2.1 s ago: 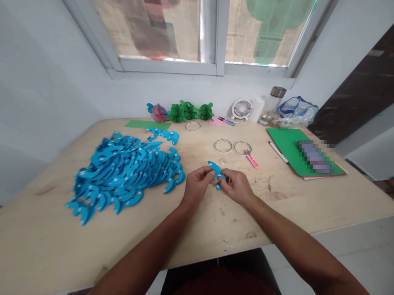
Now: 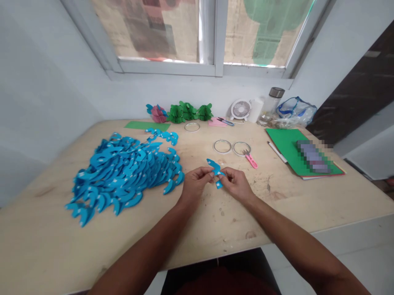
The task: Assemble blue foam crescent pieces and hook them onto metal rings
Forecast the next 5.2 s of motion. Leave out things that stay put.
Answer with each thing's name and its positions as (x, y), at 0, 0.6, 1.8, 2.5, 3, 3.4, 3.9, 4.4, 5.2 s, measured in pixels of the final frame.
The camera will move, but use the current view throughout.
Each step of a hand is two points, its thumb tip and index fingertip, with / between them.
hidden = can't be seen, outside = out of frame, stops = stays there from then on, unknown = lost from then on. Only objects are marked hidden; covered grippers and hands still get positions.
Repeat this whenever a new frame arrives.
left hand: (215, 174)/(215, 173) (216, 173)/(213, 170) (213, 172)/(208, 169) (214, 173)/(211, 167) (215, 172)/(214, 169) (219, 175)/(215, 171) (214, 174)/(216, 169) (213, 171)/(215, 168) (214, 173)/(209, 166)

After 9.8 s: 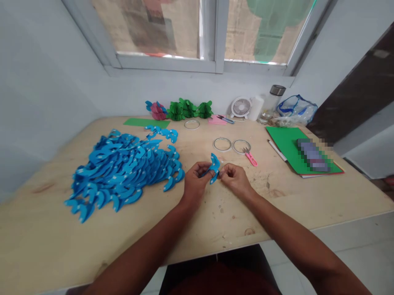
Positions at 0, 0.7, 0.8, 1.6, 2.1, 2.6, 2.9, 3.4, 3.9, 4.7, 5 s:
right hand: (220, 175)/(221, 176) (218, 174)/(220, 177) (218, 173)/(220, 177) (219, 175)/(221, 177) (227, 168)/(225, 169) (224, 168)/(224, 170) (220, 171)/(221, 174) stops

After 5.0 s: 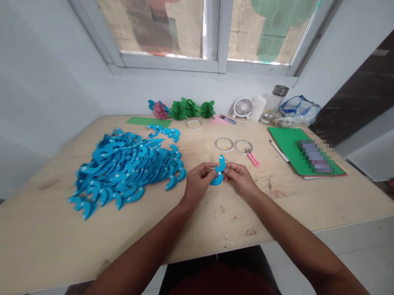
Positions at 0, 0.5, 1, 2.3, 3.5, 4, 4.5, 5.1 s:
joined blue foam crescent pieces: (220, 171) (221, 171) (222, 173) (223, 172) (218, 170) (217, 170) (217, 176) (221, 182)
left hand: (217, 173)/(218, 166) (219, 174)/(219, 165) (222, 177)/(221, 169) (220, 175)/(219, 166) (216, 169)/(215, 173) (216, 169)/(215, 169) (219, 171)/(217, 175) (224, 176)/(221, 180)

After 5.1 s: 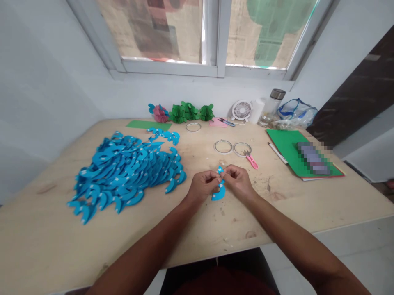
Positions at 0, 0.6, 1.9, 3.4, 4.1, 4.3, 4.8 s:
joined blue foam crescent pieces: (220, 184) (221, 185) (222, 188) (224, 168) (220, 172) stops
left hand: (223, 179)/(220, 182) (224, 180)/(221, 183) (225, 184)/(222, 186) (220, 180)/(221, 171) (219, 174)/(217, 179) (220, 176)/(221, 178) (220, 180)/(224, 179)

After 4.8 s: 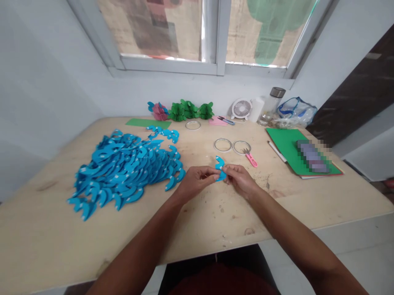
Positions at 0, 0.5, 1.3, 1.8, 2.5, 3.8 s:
joined blue foam crescent pieces: (220, 169) (218, 170) (217, 170) (219, 162) (222, 160) (219, 163)
left hand: (219, 178)/(223, 177) (216, 168)/(216, 179) (215, 168)/(215, 174) (224, 182)/(226, 181) (219, 176)/(220, 177) (213, 176)/(220, 170)

